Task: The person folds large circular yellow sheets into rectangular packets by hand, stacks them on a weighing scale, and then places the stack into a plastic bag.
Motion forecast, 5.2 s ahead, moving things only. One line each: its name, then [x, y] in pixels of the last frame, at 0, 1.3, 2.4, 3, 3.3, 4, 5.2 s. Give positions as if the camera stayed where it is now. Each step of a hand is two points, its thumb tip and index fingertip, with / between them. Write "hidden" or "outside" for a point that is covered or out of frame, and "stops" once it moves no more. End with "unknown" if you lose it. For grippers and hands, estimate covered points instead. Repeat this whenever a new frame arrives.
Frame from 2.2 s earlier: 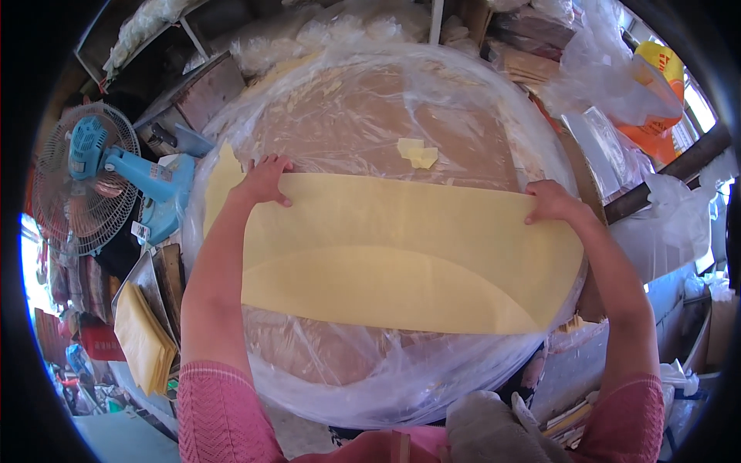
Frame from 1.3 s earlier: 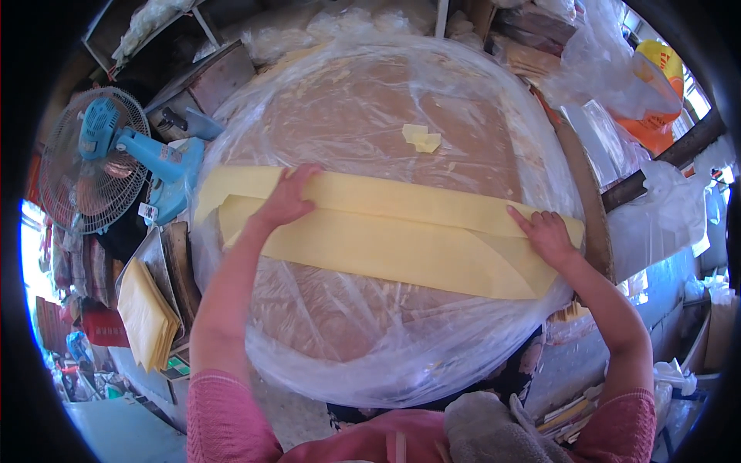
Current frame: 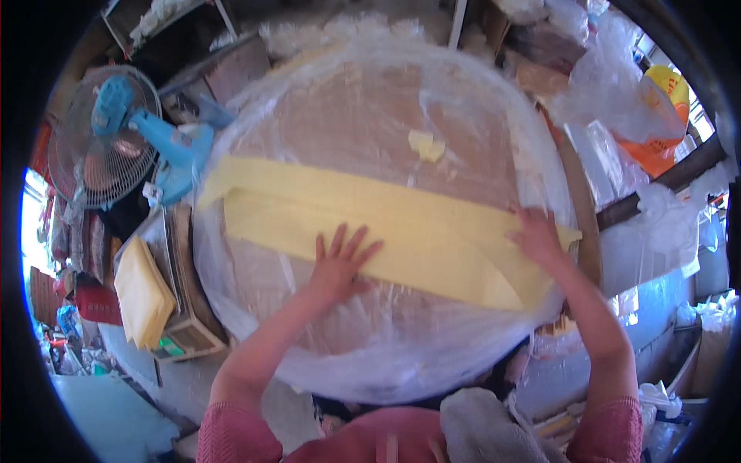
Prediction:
large yellow sheet: [388, 234] [397, 228] [388, 221] [393, 214] [393, 212] [403, 266] [396, 263]
left hand: [368, 283]/[366, 237] [354, 304]/[350, 306] [394, 312]/[385, 280] [390, 299]/[381, 269] [346, 192]/[335, 180] [339, 218]/[348, 202] [344, 234]/[350, 228]
right hand: [511, 235]/[515, 208] [442, 301]/[446, 285] [414, 279]/[425, 252] [408, 288]/[417, 259] [435, 182]/[438, 178] [441, 187]/[437, 175] [440, 263]/[447, 249]

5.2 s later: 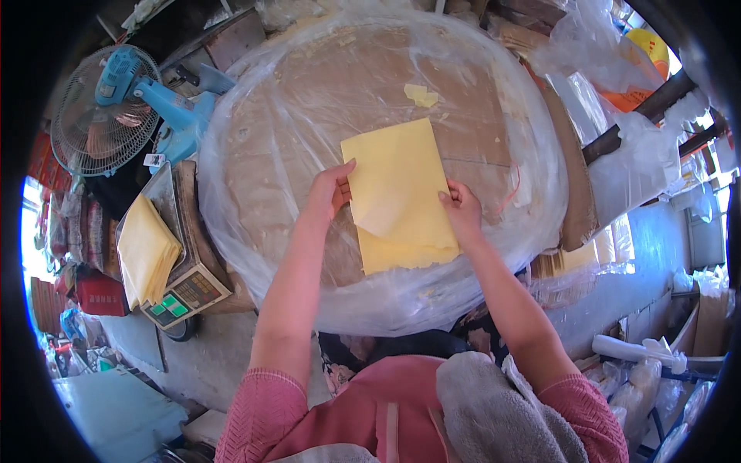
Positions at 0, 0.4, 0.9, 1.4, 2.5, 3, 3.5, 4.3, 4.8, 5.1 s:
large yellow sheet: [398, 193] [401, 194] [403, 193] [407, 190] [401, 187] [389, 183] [392, 178] [390, 177] [404, 180] [407, 186]
left hand: [350, 165]/[354, 163] [361, 153]/[360, 137] [361, 135]/[360, 130] [386, 182]/[374, 150] [383, 253]/[390, 233] [355, 220]/[351, 210] [352, 205]/[338, 186] [390, 190]/[372, 164] [150, 260]/[133, 273] [156, 276]/[158, 273]
right hand: [440, 195]/[445, 182] [441, 196]/[449, 182] [443, 197]/[450, 183] [443, 192]/[451, 180] [455, 229]/[435, 214] [433, 187]/[440, 187] [424, 173]/[432, 149] [395, 171]/[392, 146] [414, 168]/[414, 143] [419, 176]/[424, 158]

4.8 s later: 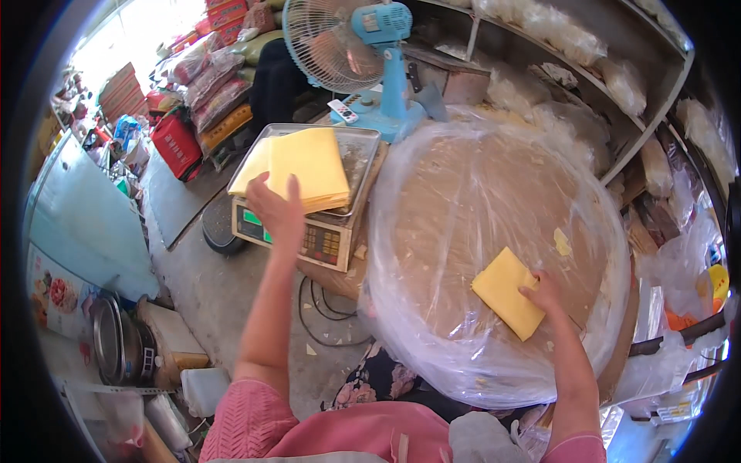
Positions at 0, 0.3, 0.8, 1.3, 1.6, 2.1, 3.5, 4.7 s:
large yellow sheet: [509, 293] [508, 300] [560, 295] [573, 368] [575, 375] [551, 331] hidden [477, 288]
stack of folded yellow sheets: [308, 169] [309, 177] [466, 276] [468, 286] [468, 286] [468, 286] hidden [454, 288]
small folded yellow sheet: [250, 168] [250, 168] [250, 168] [264, 168] [262, 165] [464, 276] hidden hidden
left hand: [300, 187]/[273, 178] [290, 202]/[288, 200] [448, 303]/[448, 293] [251, 168]/[233, 161] [254, 174]/[250, 171] [452, 287]/[451, 264] unknown
right hand: [523, 290]/[534, 272] [523, 298]/[533, 287] [580, 300]/[582, 290] [589, 377]/[588, 370] [590, 389]/[591, 380] [569, 341]/[571, 326] [615, 287]/[624, 281] [647, 313]/[650, 314]

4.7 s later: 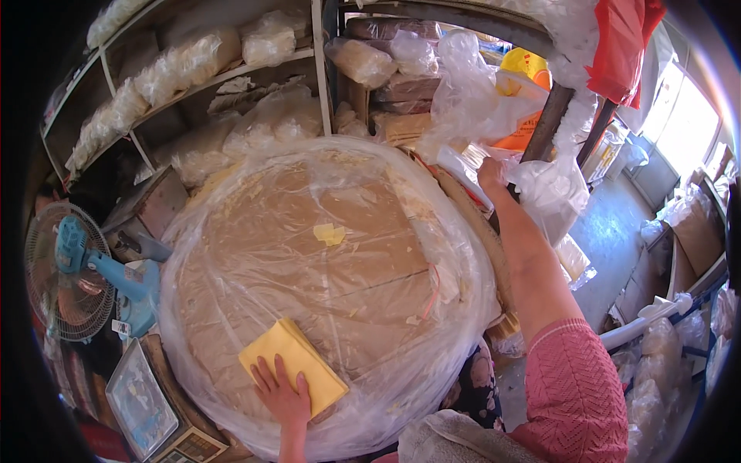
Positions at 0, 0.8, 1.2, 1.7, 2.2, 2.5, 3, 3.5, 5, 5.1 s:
clear plastic zip bag: [468, 169] [468, 170] [460, 170] [479, 135] [479, 109] [332, 123] [311, 355] [260, 344] [273, 439] [287, 437]
clear plastic zip bag: hidden hidden hidden hidden [465, 161] [443, 220] [431, 217] [441, 130] [469, 174] [469, 174]
right hand: [480, 171]/[483, 168] [476, 170]/[480, 168] [477, 156]/[485, 150] [509, 82]/[510, 78] [510, 58]/[504, 46] [393, 194]/[364, 174] [434, 239]/[457, 204] [471, 150]/[469, 124] [316, 456]/[306, 437] [323, 444]/[314, 430]

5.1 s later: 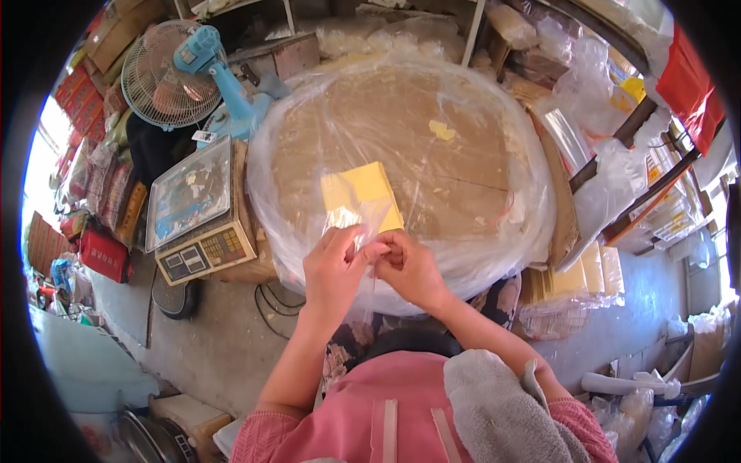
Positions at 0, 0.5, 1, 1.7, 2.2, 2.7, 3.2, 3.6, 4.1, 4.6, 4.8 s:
stack of folded yellow sheets: [362, 203] [362, 203] [362, 203] [362, 203] [362, 203] [362, 203] [367, 214] [361, 214] [349, 214] [405, 246] [388, 252]
clear plastic zip bag: [353, 229] [370, 229] [368, 263] [371, 219] [407, 218] [377, 242] [277, 194] [295, 196] [322, 195] [331, 200] [339, 186]
left hand: [379, 247]/[361, 227] [374, 238]/[357, 210] [383, 257]/[375, 268] [342, 225]/[341, 218] [396, 246]/[398, 241] [403, 301]/[405, 294] [270, 234]/[266, 221] [298, 217]/[295, 208] [319, 220]/[318, 224] [337, 219]/[337, 219] [338, 227]/[337, 218]
right hand: [374, 260]/[374, 243] [383, 248]/[383, 251] [378, 271]/[381, 272] [401, 221]/[402, 220] [386, 237]/[396, 201] [326, 235]/[340, 187] [379, 205]/[395, 204] [368, 198]/[377, 199] [359, 207]/[383, 185] [426, 234]/[420, 219] [403, 246]/[401, 233]

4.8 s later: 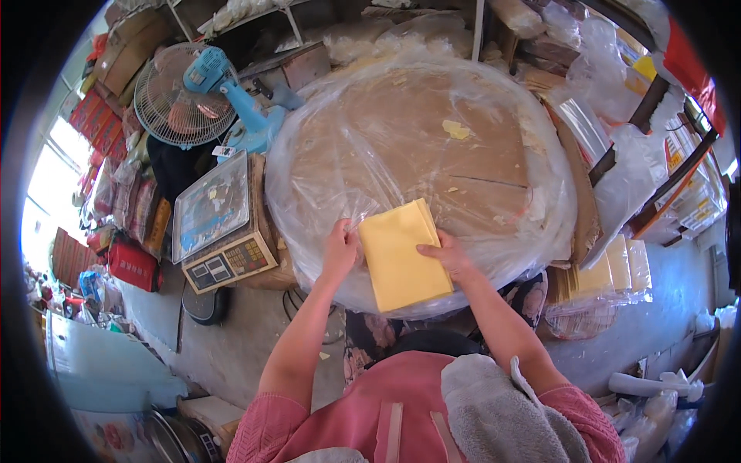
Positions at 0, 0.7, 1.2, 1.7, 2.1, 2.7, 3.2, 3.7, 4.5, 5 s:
stack of folded yellow sheets: [405, 255] [370, 260] [370, 266] [373, 252] [378, 245] [378, 256] [380, 251] [395, 261] [391, 233] [409, 217]
clear plastic zip bag: [353, 191] [359, 195] [356, 196] [353, 194] [365, 181] [369, 195] [374, 209] [388, 219] [398, 236] [407, 204]
left hand: [354, 231]/[353, 223] [343, 210]/[348, 207] [356, 226]/[359, 219] [329, 240]/[326, 233] [349, 259]/[347, 238] [369, 274]/[361, 247] [370, 272]/[368, 253] [368, 262]/[378, 257] [346, 252]/[349, 276] [348, 209]/[330, 177]
right hand: [418, 249]/[417, 235] [383, 244]/[371, 223] [379, 246]/[365, 227] [388, 242]/[388, 228] [400, 237]/[400, 222] [423, 221]/[427, 209] [430, 242]/[431, 241] [426, 271]/[421, 262] [442, 202]/[449, 225] [456, 175]/[465, 190]

